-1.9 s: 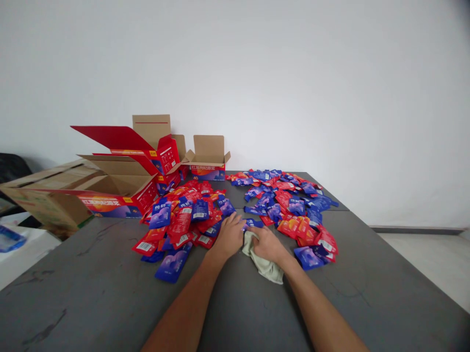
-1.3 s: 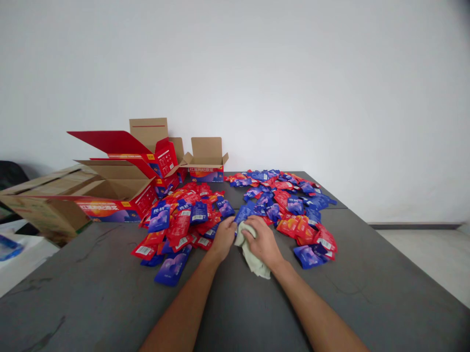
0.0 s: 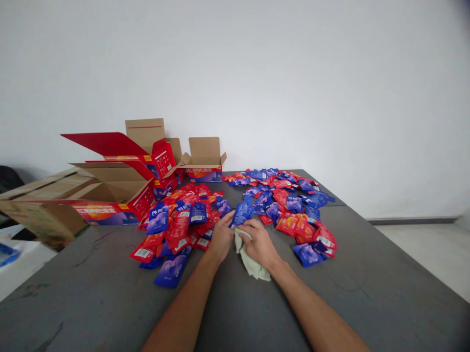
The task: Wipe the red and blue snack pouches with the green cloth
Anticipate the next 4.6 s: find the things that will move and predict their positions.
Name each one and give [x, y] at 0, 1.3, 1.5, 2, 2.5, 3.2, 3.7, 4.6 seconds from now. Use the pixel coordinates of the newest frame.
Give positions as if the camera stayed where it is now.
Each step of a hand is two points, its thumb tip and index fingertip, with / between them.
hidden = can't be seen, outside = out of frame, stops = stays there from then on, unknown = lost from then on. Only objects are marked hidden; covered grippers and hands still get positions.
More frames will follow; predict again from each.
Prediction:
pale green cloth: [250, 258] [262, 240] [258, 243] [253, 258] [256, 255] [264, 253] [260, 246] [255, 253]
blue snack pouch: [242, 215] [248, 228] [246, 230] [242, 212] [218, 212] [228, 216] hidden hidden
blue snack pouch: [254, 210] [254, 210] [254, 210] [254, 210] [254, 210] [258, 211] [247, 214] [245, 220]
left hand: [238, 231]/[239, 210] [249, 235]/[251, 215] [249, 236]/[251, 215] [237, 218]/[242, 208] [229, 223]/[227, 217] [251, 216]/[256, 211] [242, 220]/[243, 218] [245, 242]/[249, 214]
right hand: [243, 234]/[235, 229] [263, 217]/[258, 211] [259, 220]/[253, 214] [245, 234]/[238, 228] [249, 232]/[244, 226] [259, 228]/[255, 228] [258, 222]/[253, 217] [251, 229]/[244, 223]

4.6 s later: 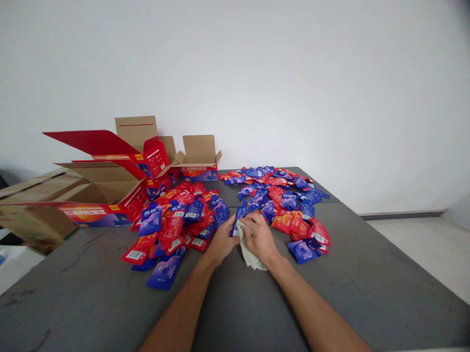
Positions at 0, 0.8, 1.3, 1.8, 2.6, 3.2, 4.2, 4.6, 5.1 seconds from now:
pale green cloth: [249, 251] [247, 256] [246, 250] [243, 257] [245, 257] [257, 252] [261, 263] [258, 259] [259, 256]
blue snack pouch: [239, 218] [237, 216] [232, 215] [237, 213] [241, 212] [221, 213] [218, 217] stops
red snack pouch: hidden hidden [259, 216] [259, 216] [259, 216] [259, 215] [248, 222] [234, 221] [236, 221]
left hand: [240, 241]/[243, 212] [236, 236]/[238, 211] [231, 225]/[226, 209] [229, 217]/[230, 207] [236, 224]/[238, 212] [235, 229]/[236, 221] [233, 229]/[241, 224] [240, 232]/[238, 221] [242, 233]/[239, 225]
right hand: [245, 227]/[238, 221] [240, 230]/[233, 226] [243, 226]/[238, 221] [237, 231]/[231, 225] [239, 231]/[232, 227] [255, 226]/[255, 216] [251, 237]/[245, 231] [252, 232]/[247, 226] [251, 230]/[249, 226]

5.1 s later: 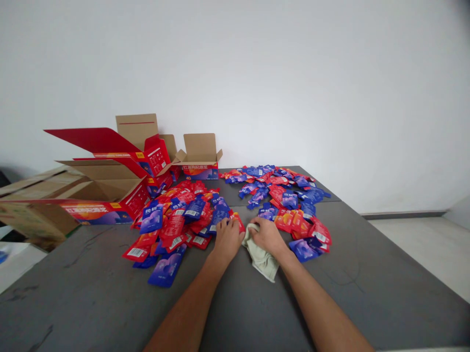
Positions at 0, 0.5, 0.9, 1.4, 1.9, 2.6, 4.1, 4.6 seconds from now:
pale green cloth: [260, 255] [252, 252] [246, 254] [257, 236] [249, 244] [246, 250] [258, 251] [255, 257]
red snack pouch: [236, 220] [241, 215] [247, 212] [243, 224] [242, 214] [245, 208] [219, 212] [214, 216]
blue snack pouch: [267, 212] [267, 212] [267, 212] [267, 212] [267, 212] [267, 212] [266, 211] [242, 217]
left hand: [243, 232]/[239, 224] [236, 219]/[242, 217] [236, 234]/[234, 220] [239, 235]/[243, 215] [232, 218]/[235, 212] [235, 216]/[240, 214] [224, 219]/[227, 218] [238, 226]/[243, 226]
right hand: [252, 229]/[250, 225] [246, 223]/[241, 219] [239, 228]/[232, 223] [261, 212]/[257, 206] [250, 218]/[245, 213] [245, 222]/[241, 217] [258, 226]/[258, 226] [252, 228]/[247, 228]

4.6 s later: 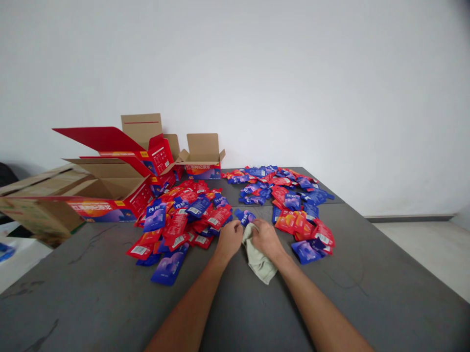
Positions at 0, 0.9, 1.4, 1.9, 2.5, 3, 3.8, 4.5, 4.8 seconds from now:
pale green cloth: [258, 257] [258, 255] [255, 256] [254, 253] [250, 253] [256, 248] [251, 255] [254, 260] [266, 264]
blue snack pouch: [245, 217] [249, 210] [231, 212] [242, 216] [243, 212] [238, 216] [244, 209] [248, 210] [242, 210]
left hand: [241, 226]/[245, 226] [242, 227]/[246, 229] [232, 216]/[236, 213] [243, 228]/[246, 213] [242, 230]/[247, 212] [234, 222]/[229, 205] [241, 222]/[240, 209] [241, 222]/[243, 208] [238, 219]/[238, 206]
right hand: [255, 228]/[250, 228] [254, 226]/[248, 224] [248, 226]/[243, 223] [247, 224]/[244, 220] [244, 227]/[236, 225] [255, 220]/[253, 216] [244, 227]/[239, 224] [245, 230]/[238, 228] [255, 232]/[253, 233]

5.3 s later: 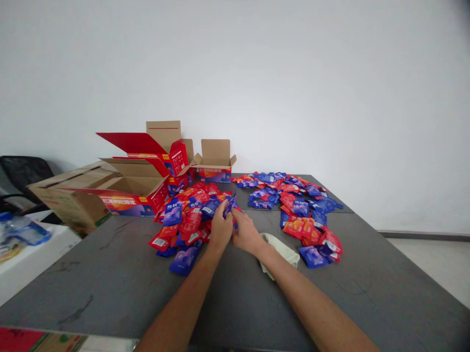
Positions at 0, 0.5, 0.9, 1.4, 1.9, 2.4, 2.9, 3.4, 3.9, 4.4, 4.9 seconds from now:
pale green cloth: [280, 252] [280, 252] [280, 252] [280, 252] [280, 252] [280, 252] [280, 252] [273, 258] [263, 240] [246, 237] [260, 232]
red snack pouch: hidden hidden hidden hidden hidden hidden [281, 218] [263, 217] [244, 215] [245, 209] [253, 228]
heap of red and blue pouches: [313, 238] [313, 238] [313, 238] [313, 238] [314, 235] [292, 224] [293, 228] [290, 226] stops
left hand: [229, 213]/[228, 199] [195, 215]/[195, 209] [207, 218]/[206, 212] [262, 229]/[262, 216] [297, 249]/[302, 226] [288, 237]/[281, 227] [282, 224]/[278, 225] unknown
right hand: [233, 228]/[228, 212] [206, 224]/[202, 208] [215, 226]/[211, 210] [271, 228]/[270, 216] [313, 233]/[315, 225] [292, 227]/[288, 224] [288, 229]/[280, 225] [261, 249]/[265, 237] [267, 227]/[260, 220] [247, 226]/[242, 219] [263, 218]/[259, 211]

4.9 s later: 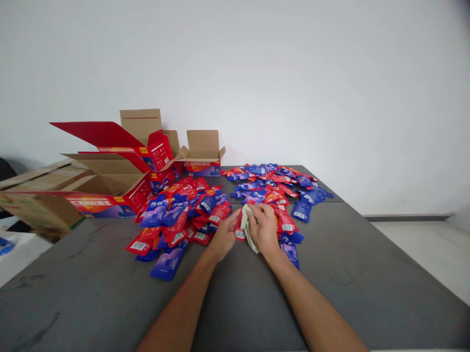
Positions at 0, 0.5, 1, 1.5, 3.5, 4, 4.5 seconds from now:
pale green cloth: [248, 228] [243, 238] [247, 240] [243, 239] [251, 247] [247, 247] [246, 250]
red snack pouch: [240, 225] [237, 209] [233, 210] [242, 208] [196, 254] stops
left hand: [241, 237]/[247, 209] [236, 231]/[235, 204] [233, 220]/[230, 204] [235, 215]/[239, 210] [240, 218]/[241, 214] [233, 214]/[234, 209] [238, 229]/[239, 204]
right hand: [251, 213]/[247, 206] [243, 222]/[237, 216] [246, 219]/[242, 213] [243, 221]/[238, 215] [247, 223]/[244, 219] [241, 224]/[237, 219] [239, 228]/[233, 223]

